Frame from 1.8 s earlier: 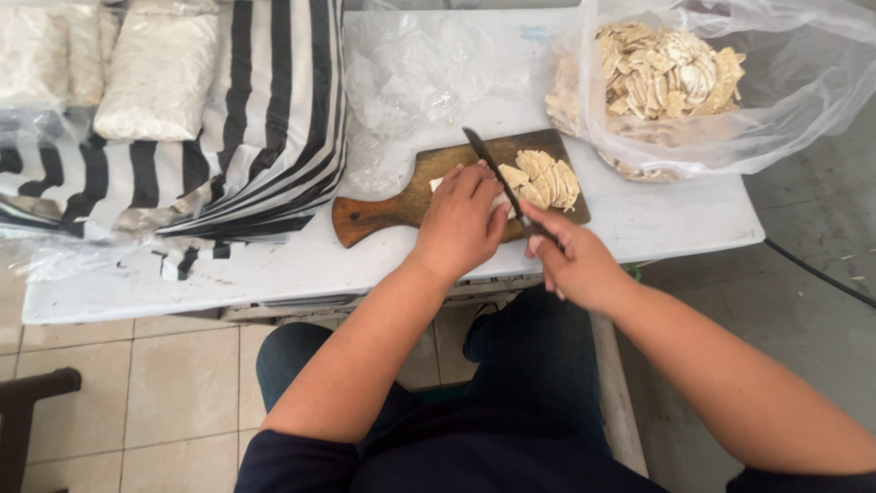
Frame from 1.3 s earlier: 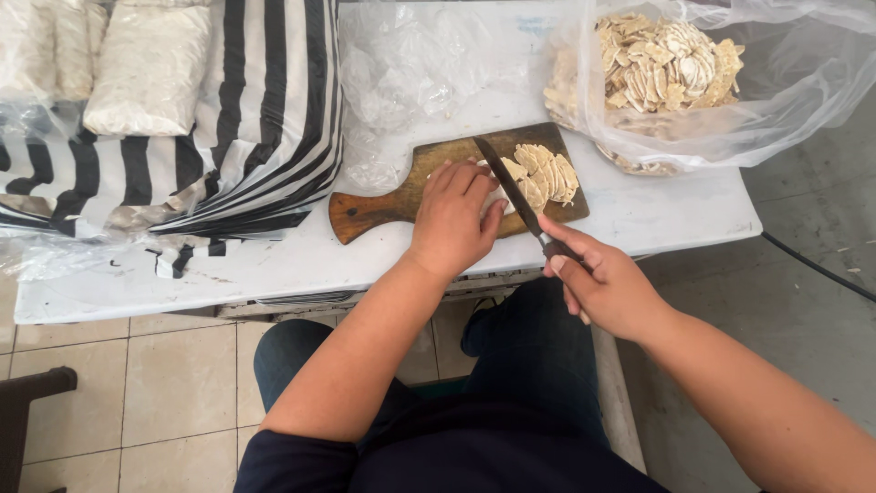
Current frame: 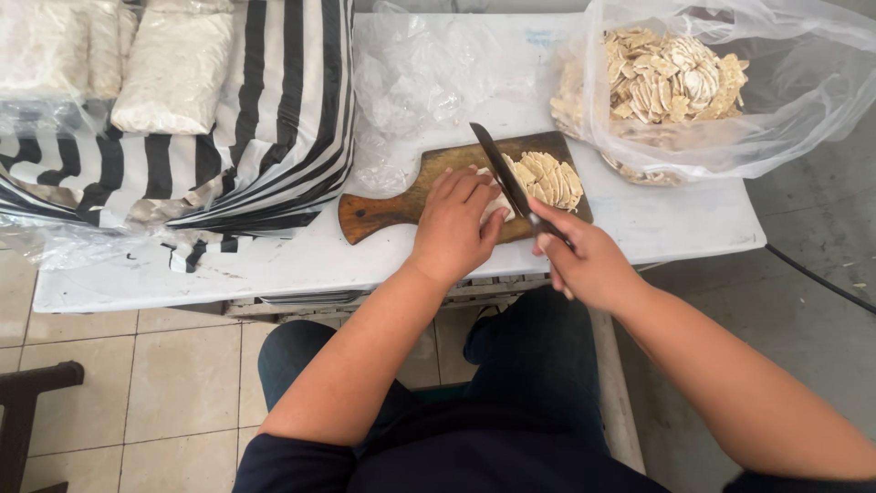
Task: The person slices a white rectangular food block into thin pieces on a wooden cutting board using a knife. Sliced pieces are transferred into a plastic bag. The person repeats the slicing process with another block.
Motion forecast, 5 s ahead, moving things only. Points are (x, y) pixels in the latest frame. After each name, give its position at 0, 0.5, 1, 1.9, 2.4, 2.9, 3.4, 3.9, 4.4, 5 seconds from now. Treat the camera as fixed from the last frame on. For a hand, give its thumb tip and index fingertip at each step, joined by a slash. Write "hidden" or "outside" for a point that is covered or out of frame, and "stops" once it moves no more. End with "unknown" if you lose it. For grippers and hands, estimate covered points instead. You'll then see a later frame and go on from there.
dark-bladed kitchen knife: (517, 194) (508, 201) (521, 214) (517, 214) (512, 192) (500, 199) (512, 213) (497, 198) (509, 190) (508, 214)
right hand: (542, 240)/(529, 200) (534, 251)/(521, 210) (553, 269)/(536, 226) (547, 269)/(530, 226) (541, 240)/(528, 198) (529, 253)/(513, 210) (544, 266)/(527, 223) (525, 240)/(509, 201) (530, 236)/(520, 197) (537, 263)/(520, 221)

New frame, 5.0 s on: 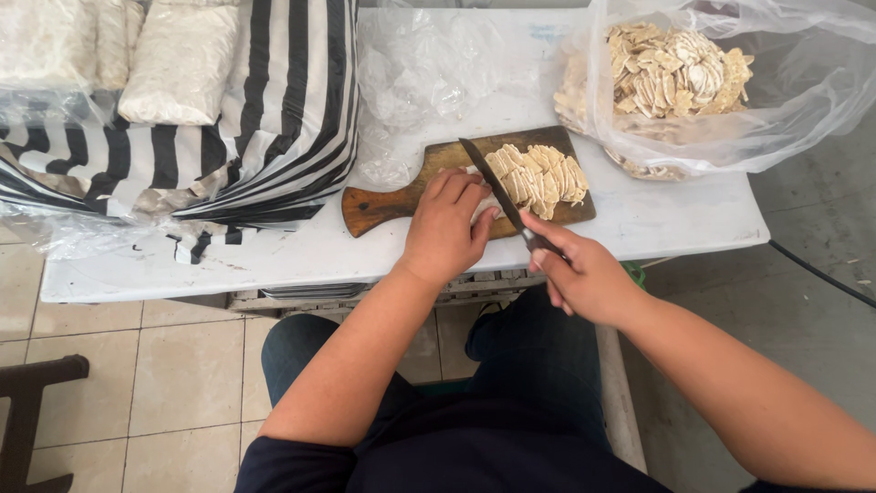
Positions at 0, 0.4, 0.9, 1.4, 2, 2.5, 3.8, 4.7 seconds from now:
dark-bladed kitchen knife: (511, 211) (495, 193) (515, 201) (523, 202) (512, 211) (507, 196) (498, 197) (494, 196)
left hand: (491, 212)/(488, 193) (492, 213)/(489, 192) (492, 217)/(488, 197) (495, 225)/(484, 196) (486, 213)/(475, 173) (487, 225)/(478, 189) stops
right hand: (539, 260)/(522, 217) (521, 241)/(507, 202) (542, 247)/(527, 208) (547, 244)/(536, 208) (543, 253)/(524, 214) (535, 241)/(527, 207) (528, 242)/(514, 204) (525, 238)/(510, 202)

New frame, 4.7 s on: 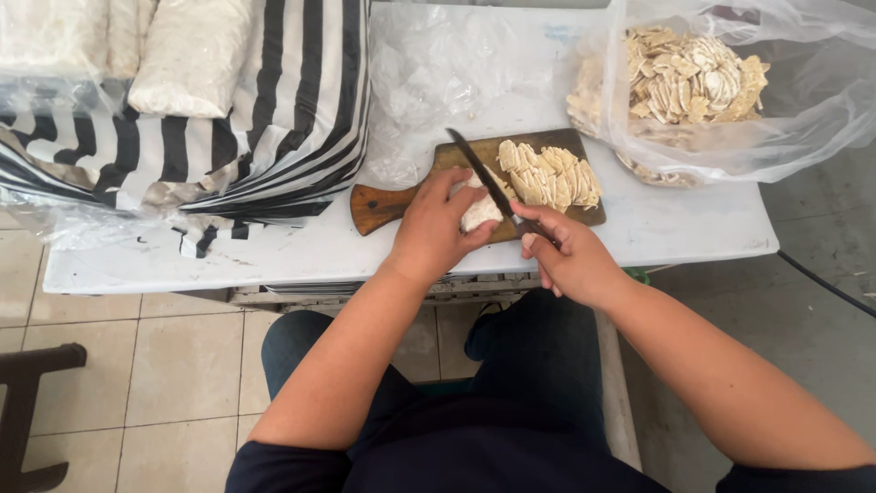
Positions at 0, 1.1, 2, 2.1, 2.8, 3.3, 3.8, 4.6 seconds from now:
dark-bladed kitchen knife: (498, 197) (506, 206) (507, 200) (510, 199) (492, 197) (507, 213) (492, 195) (494, 212)
right hand: (529, 240)/(514, 203) (537, 255)/(520, 216) (534, 248)/(520, 211) (539, 247)/(523, 209) (519, 250)/(503, 213) (540, 262)/(522, 223) (521, 241)/(507, 203) (521, 264)/(507, 223)

